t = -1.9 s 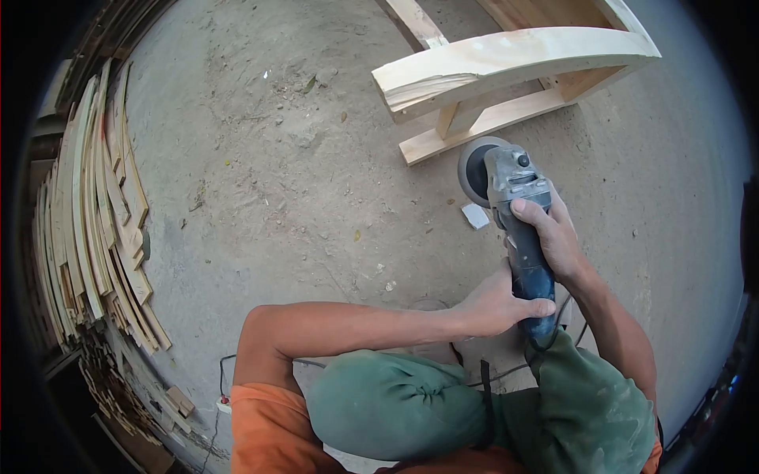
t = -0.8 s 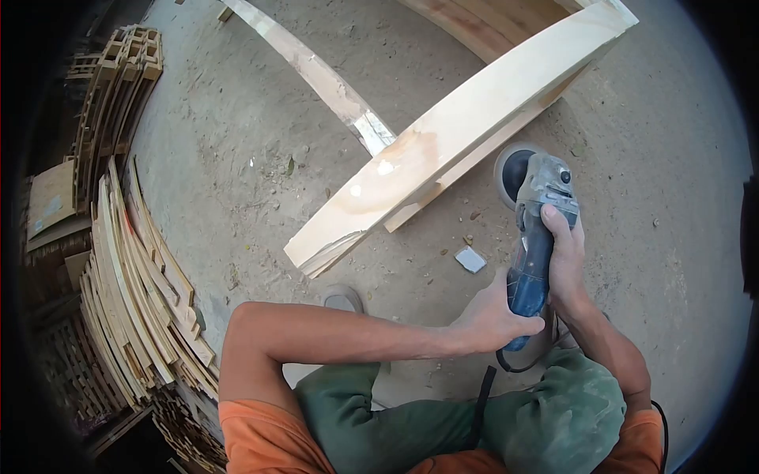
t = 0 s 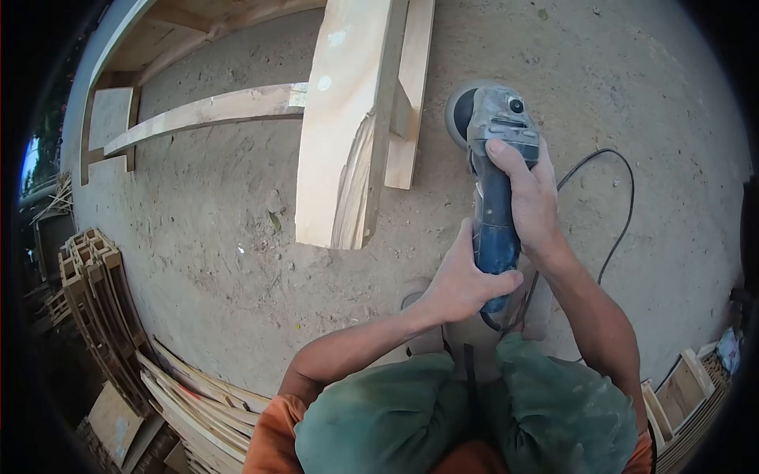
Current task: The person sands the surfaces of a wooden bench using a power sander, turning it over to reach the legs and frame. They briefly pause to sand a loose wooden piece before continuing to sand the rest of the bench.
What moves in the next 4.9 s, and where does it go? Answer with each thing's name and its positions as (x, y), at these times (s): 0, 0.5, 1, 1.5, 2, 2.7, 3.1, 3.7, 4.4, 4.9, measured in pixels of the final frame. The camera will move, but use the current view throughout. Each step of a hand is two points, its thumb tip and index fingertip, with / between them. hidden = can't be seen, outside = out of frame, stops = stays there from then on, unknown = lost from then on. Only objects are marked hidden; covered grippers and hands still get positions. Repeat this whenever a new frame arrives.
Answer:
blue and silver power sander: (495, 178) (463, 175) (451, 209) (449, 229) (446, 226) (449, 189) (465, 153) (464, 190) (608, 172) (735, 282)
left hand: (519, 276)/(492, 231) (493, 262)/(474, 220) (479, 270)/(465, 230) (473, 305)/(460, 261) (470, 302)/(457, 259) (476, 277)/(461, 233) (493, 237)/(473, 199) (494, 274)/(472, 233) (583, 265)/(557, 215) (677, 435)/(677, 375)
right hand: (494, 139)/(500, 130) (448, 136)/(472, 129) (432, 138)/(434, 150) (442, 181)/(452, 169) (434, 188)/(450, 172) (433, 157)/(464, 153) (451, 112)/(474, 110) (456, 155)/(477, 143) (605, 158)/(621, 152) (746, 264)/(727, 242)

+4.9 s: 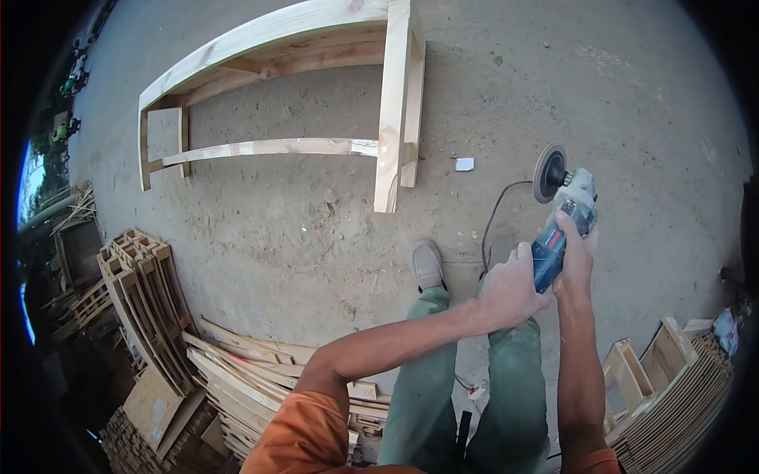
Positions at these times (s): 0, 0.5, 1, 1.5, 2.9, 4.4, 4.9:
blue and silver power sander: (562, 223) outside hidden (126, 432) (343, 268) (340, 253) (341, 256)
wooden bench: (279, 83) (279, 83) (279, 83) (279, 83) (279, 83) (292, 75) (291, 72)
left hand: (540, 296)/(521, 260) outside unknown
right hand: (559, 213)/(577, 206) outside/(570, 421) unknown

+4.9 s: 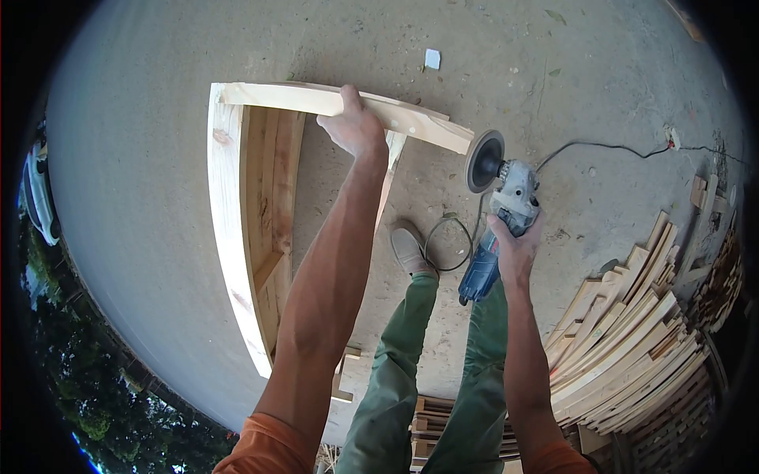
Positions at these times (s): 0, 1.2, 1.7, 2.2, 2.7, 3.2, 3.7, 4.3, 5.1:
blue and silver power sander: (504, 219) (504, 225) (511, 224) (523, 217) (506, 168) (503, 183) (480, 186) (473, 176) (472, 171)
wooden bench: (275, 219) (272, 220) (273, 227) (288, 214) (328, 138) (305, 146) (286, 203) (285, 197) (287, 192)
left hand: (347, 85)/(335, 102) (348, 86)/(336, 104) (349, 88)/(339, 106) (342, 87)/(337, 96) (388, 204)/(389, 187) (340, 206)/(355, 204) (348, 206)/(359, 198) (355, 202)/(364, 196) (363, 200)/(370, 194)
right hand: (492, 216)/(520, 199) (494, 215)/(520, 202) (500, 216)/(527, 203) (516, 210)/(536, 198) (496, 168)/(519, 157) (493, 181)/(522, 170) (469, 179)/(495, 165) (460, 171)/(490, 162) (459, 165)/(489, 156)

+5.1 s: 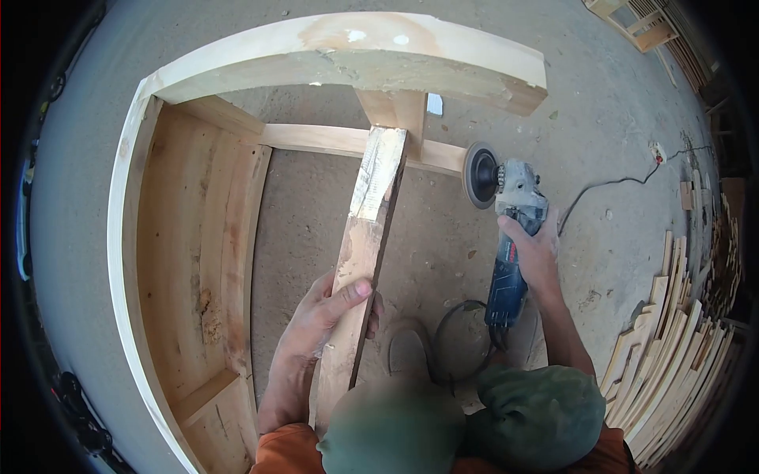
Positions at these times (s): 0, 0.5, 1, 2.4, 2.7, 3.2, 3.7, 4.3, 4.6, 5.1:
blue and silver power sander: (517, 225) (526, 229) (527, 225) (529, 232) (526, 233) (523, 229) (582, 229) (680, 224) (718, 301) outside
wooden bench: (231, 267) (232, 267) (234, 266) (233, 269) (232, 265) (233, 274) (231, 227) (239, 363) stops
left hand: (372, 279)/(375, 277) (373, 285)/(376, 281) (385, 291)/(385, 283) (386, 289)/(385, 286) (385, 287)/(384, 284) (387, 288)/(385, 283) (399, 280)/(394, 280) (522, 379)/(469, 352) (573, 452)/(550, 427) (545, 473)/(514, 449)
right hand: (503, 217)/(531, 203) (512, 222)/(535, 207) (515, 213)/(539, 200) (517, 223)/(538, 210) (514, 223)/(537, 211) (511, 220)/(534, 209) (580, 223)/(594, 205) (692, 227)/(675, 196) unknown

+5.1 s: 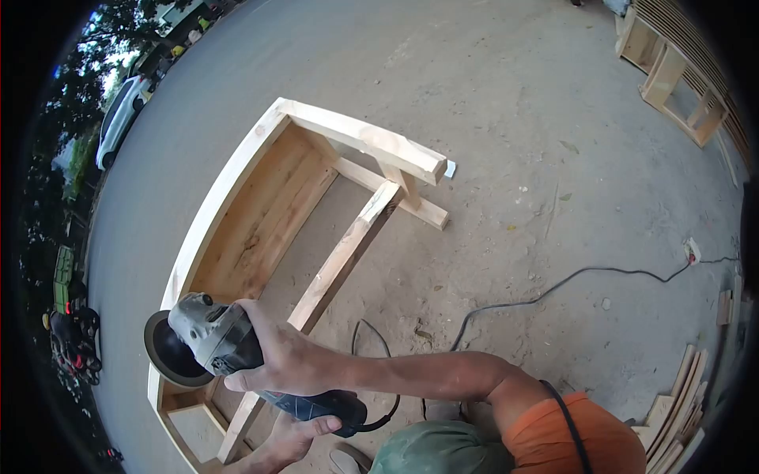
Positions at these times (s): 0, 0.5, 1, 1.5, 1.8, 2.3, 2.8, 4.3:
blue and silver power sander: (237, 353) (295, 430) (260, 391) (228, 387) (201, 403) (192, 444) (222, 461) (226, 468)
left hand: (340, 421)/(344, 392) (366, 445)/(374, 431) (313, 418)/(297, 410) (279, 428)/(267, 421) (226, 449)/(234, 429) outside outside outside
right hand: (230, 382)/(233, 312) (287, 451)/(276, 413) (243, 398)/(246, 375) (215, 378)/(222, 369) (185, 392)/(202, 391) (179, 447)/(192, 442) (206, 461)/(222, 454) (210, 469)/(222, 461)

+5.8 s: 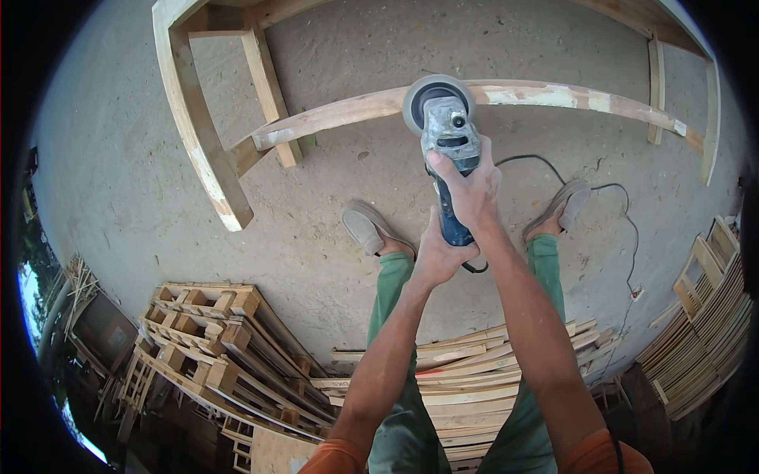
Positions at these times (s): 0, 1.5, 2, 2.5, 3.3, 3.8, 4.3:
blue and silver power sander: (451, 154) (566, 143) (610, 144) (659, 152) (680, 157) (687, 155) (690, 153)
left hand: (479, 246)/(456, 209) (589, 214)/(561, 182) (629, 212)/(601, 183) (664, 215)/(646, 190) (682, 214)/(667, 190) (686, 207)/(673, 184) (688, 204)/(675, 182)
right hand: (426, 155)/(458, 141) (570, 146)/(570, 140) (623, 147)/(616, 142) (670, 155)/(660, 150) (693, 158)/(682, 153) (699, 153)/(687, 152) (703, 152)/(688, 148)

